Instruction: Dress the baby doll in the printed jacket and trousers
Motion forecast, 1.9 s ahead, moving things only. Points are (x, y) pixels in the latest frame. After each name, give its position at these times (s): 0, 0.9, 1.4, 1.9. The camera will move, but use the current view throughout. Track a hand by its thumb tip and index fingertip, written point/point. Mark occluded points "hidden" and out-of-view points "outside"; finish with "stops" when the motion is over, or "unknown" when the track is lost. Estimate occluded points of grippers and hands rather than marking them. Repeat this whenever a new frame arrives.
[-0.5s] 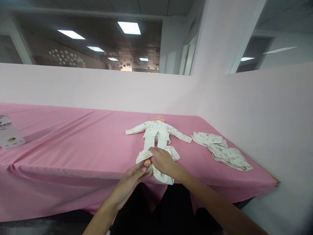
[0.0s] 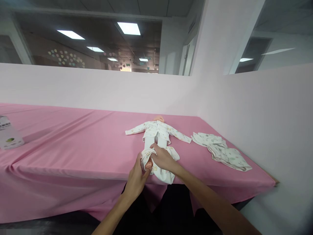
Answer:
left hand: (150, 166)/(141, 152) (143, 161)/(144, 150) (154, 167)/(159, 149) (166, 160)/(162, 157)
right hand: (154, 154)/(150, 149) (151, 162)/(150, 152) (173, 180)/(168, 155) (177, 156)/(178, 161)

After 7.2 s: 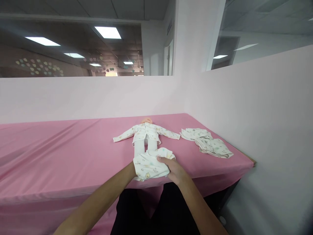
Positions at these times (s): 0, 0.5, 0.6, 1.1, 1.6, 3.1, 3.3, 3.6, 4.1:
white printed baby trousers: (153, 165) (151, 163) (150, 164) (151, 171) (152, 174) (150, 171) (151, 171) (152, 171) (155, 170)

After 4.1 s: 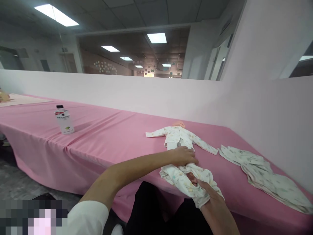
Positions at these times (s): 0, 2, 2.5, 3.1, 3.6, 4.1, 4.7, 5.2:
white printed baby trousers: (190, 181) (194, 180) (196, 179) (199, 179) (193, 179) (192, 177) (190, 172) (184, 174)
baby doll in printed jacket: (179, 138) (181, 139) (181, 138) (186, 141) (186, 141) (186, 140) (182, 137) (181, 135)
left hand: (188, 162)/(196, 163) (193, 164)/(197, 163) (194, 162)/(198, 162) (204, 188)/(207, 173) (197, 166)/(200, 171) (192, 170)/(193, 165) (192, 170)/(196, 160) (173, 171)/(172, 167)
right hand: (192, 178)/(194, 177) (199, 168)/(199, 164) unknown

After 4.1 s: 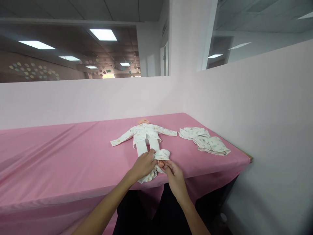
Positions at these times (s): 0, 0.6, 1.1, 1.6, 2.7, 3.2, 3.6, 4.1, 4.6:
white printed baby trousers: (156, 164) (154, 161) (148, 166) (147, 157) (149, 153) (149, 154) (149, 156) (150, 157) (147, 156)
left hand: (155, 159)/(156, 154) (155, 159)/(157, 149) (138, 168)/(138, 165) (137, 145)/(139, 152) unknown
right hand: (165, 164)/(161, 160) (164, 161)/(164, 162) (146, 153)/(147, 155) (148, 145)/(151, 148) (159, 140)/(157, 141) (158, 140)/(158, 144) (157, 138)/(158, 141) (157, 134)/(158, 138) (139, 143)/(144, 142)

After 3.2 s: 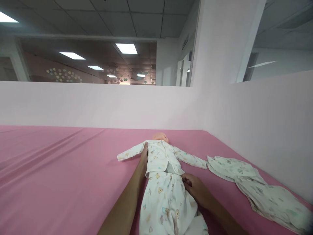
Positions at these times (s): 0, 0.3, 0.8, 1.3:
white printed baby trousers: (168, 204) (167, 206) (168, 207) (168, 216)
left hand: (157, 148)/(159, 149) (153, 149)/(155, 149) (152, 146)/(156, 147) (147, 145)/(154, 147)
right hand: (182, 179)/(182, 184) (181, 173)/(181, 178) (180, 166)/(180, 172) (153, 181)/(163, 182)

